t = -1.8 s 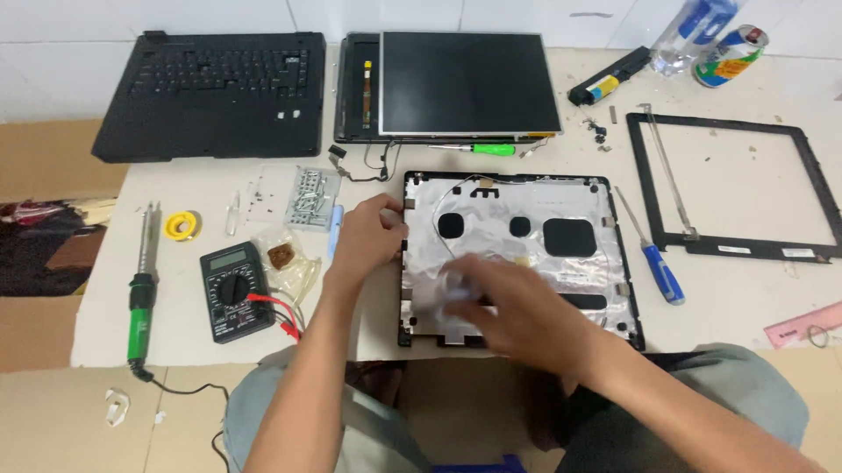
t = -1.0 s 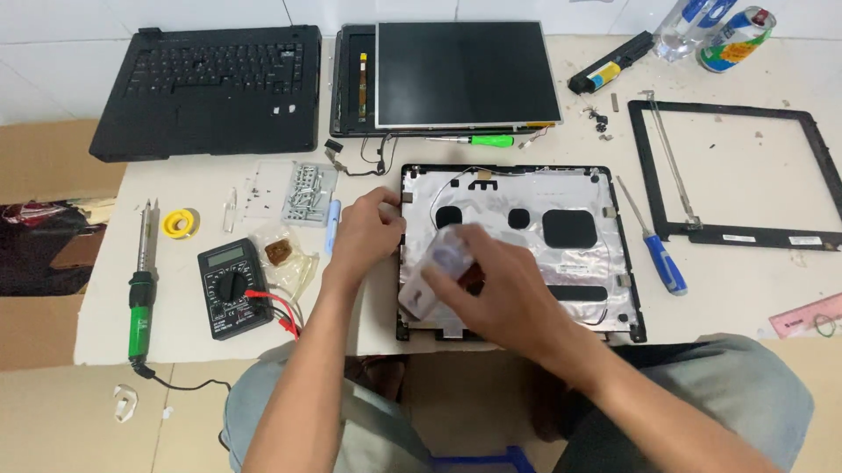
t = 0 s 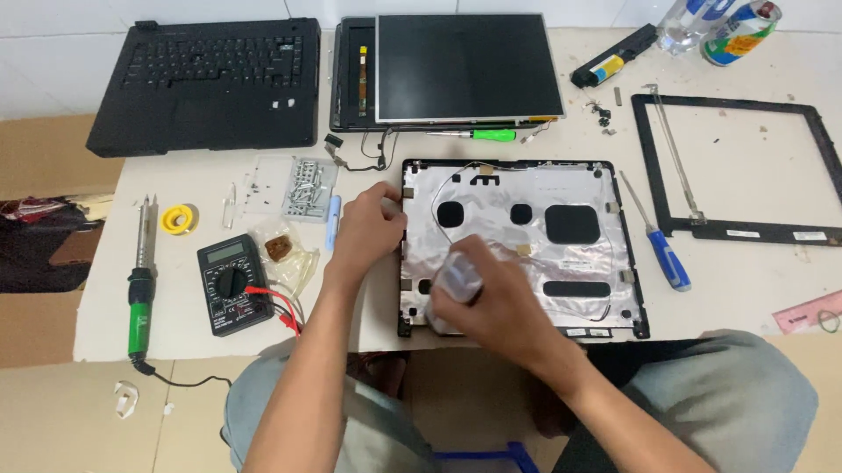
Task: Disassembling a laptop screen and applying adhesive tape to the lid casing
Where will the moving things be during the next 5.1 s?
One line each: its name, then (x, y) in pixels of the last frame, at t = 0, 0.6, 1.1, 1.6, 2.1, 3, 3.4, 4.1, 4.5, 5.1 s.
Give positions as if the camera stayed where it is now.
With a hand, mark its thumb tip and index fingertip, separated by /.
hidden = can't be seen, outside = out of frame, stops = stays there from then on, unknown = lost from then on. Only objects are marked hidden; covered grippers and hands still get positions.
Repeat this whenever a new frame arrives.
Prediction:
foil-lined laptop lid casing: (520, 248) (520, 248) (520, 248) (520, 248) (516, 252) (512, 255) (506, 283) (504, 251) (501, 249) (494, 254)
white cleaning brush: (454, 286) (468, 328) (474, 302) (747, 319) (691, 311) (597, 225) (621, 242) (557, 292) (563, 293) (665, 271)
left hand: (402, 216)/(400, 201) (393, 217)/(402, 205) (401, 221)/(402, 210) (407, 219)/(400, 209) (431, 217)/(394, 206) (395, 213)/(392, 208) (394, 208)/(398, 201) (383, 192)/(389, 180) (381, 200)/(386, 183) (378, 205)/(381, 196)
right hand: (430, 293)/(449, 264) (452, 334)/(457, 309) (460, 307)/(486, 284) (755, 309)/(790, 309) (659, 312)/(693, 292) (599, 238)/(594, 209) (620, 265)/(626, 229) (591, 298)/(543, 278) (562, 304)/(546, 290) (649, 288)/(695, 258)

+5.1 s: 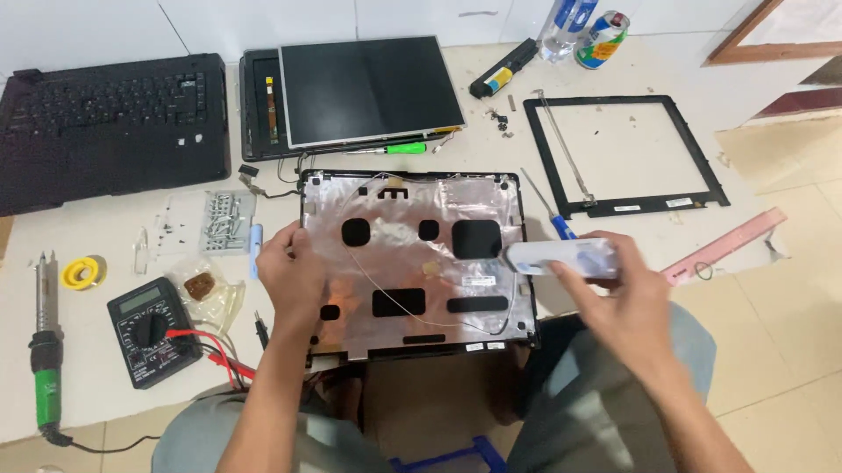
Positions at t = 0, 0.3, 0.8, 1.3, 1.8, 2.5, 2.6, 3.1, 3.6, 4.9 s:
white cleaning brush: (560, 258) (518, 288) (486, 276) (568, 262) (552, 342) (550, 329) (549, 321) (566, 326) (531, 181) (409, 228)
left hand: (301, 234)/(304, 224) (300, 234)/(303, 224) (303, 231)/(305, 220) (292, 237)/(303, 227) (287, 238)/(296, 228) (290, 238)/(302, 229) (291, 239)/(300, 228) (291, 237)/(298, 224) (318, 225)/(299, 224) (286, 237)/(306, 232)
right hand: (551, 274)/(581, 243) (522, 312)/(516, 276) (493, 289)/(487, 265) (559, 272)/(586, 246) (542, 362)/(557, 332) (539, 347)/(543, 319) (537, 338)/(538, 306) (558, 351)/(557, 311) (517, 181)/(535, 165) (409, 261)/(407, 221)

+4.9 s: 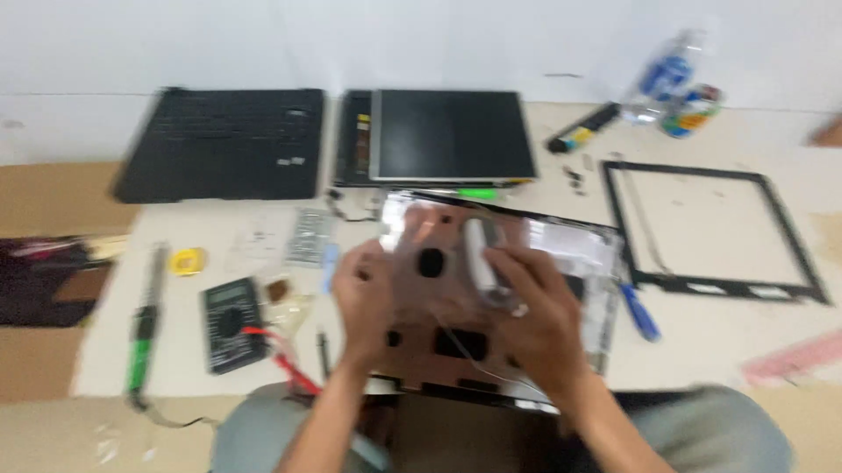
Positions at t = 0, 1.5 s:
white cleaning brush: (487, 263) (428, 409)
left hand: (368, 252)/(385, 250) (389, 248)/(398, 243)
right hand: (480, 294)/(487, 256) (454, 444)/(421, 394)

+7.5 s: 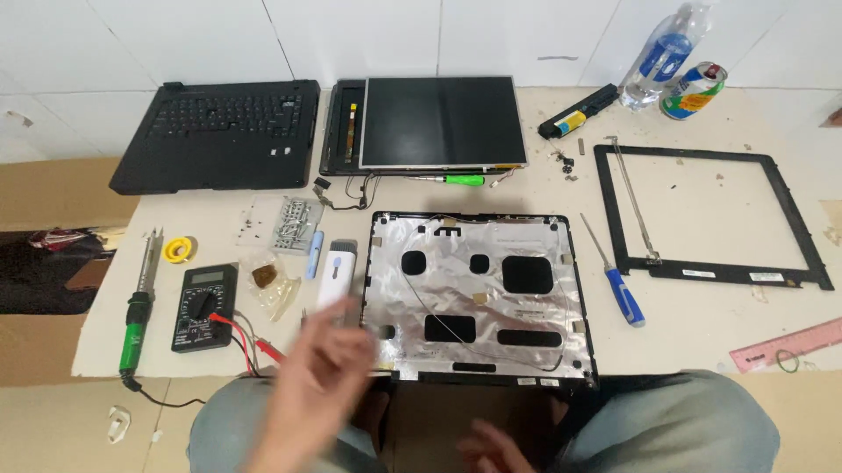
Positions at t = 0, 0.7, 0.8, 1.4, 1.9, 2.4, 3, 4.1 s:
small clear spray bottle: hidden (526, 368) (529, 366) (505, 293) (484, 285) (560, 245) (550, 244) (485, 417)
left hand: (369, 357)/(357, 308) (431, 386)/(399, 344) (404, 370)/(380, 331) (357, 354)/(347, 333) (350, 353)/(339, 331) (359, 350)/(354, 332) (359, 349)/(358, 332) (473, 420)/(472, 417)
right hand: (482, 461)/(478, 426) (534, 374)/(494, 346) (529, 381)/(512, 368) (497, 300)/(496, 273) (483, 283)/(478, 268) (565, 255)/(558, 234) (554, 245)/(542, 226) (500, 433)/(499, 403)

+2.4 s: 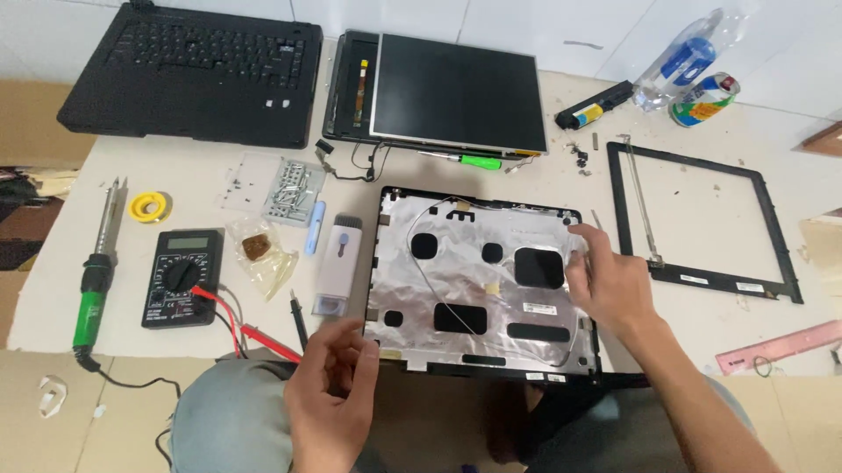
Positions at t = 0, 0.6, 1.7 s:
small clear spray bottle: (576, 246) (566, 244) (487, 416)
left hand: (369, 346)/(361, 324) (370, 344)/(366, 325) (497, 429)/(492, 424)
right hand: (580, 257)/(575, 235) (568, 245)/(560, 224) (490, 427)/(489, 397)

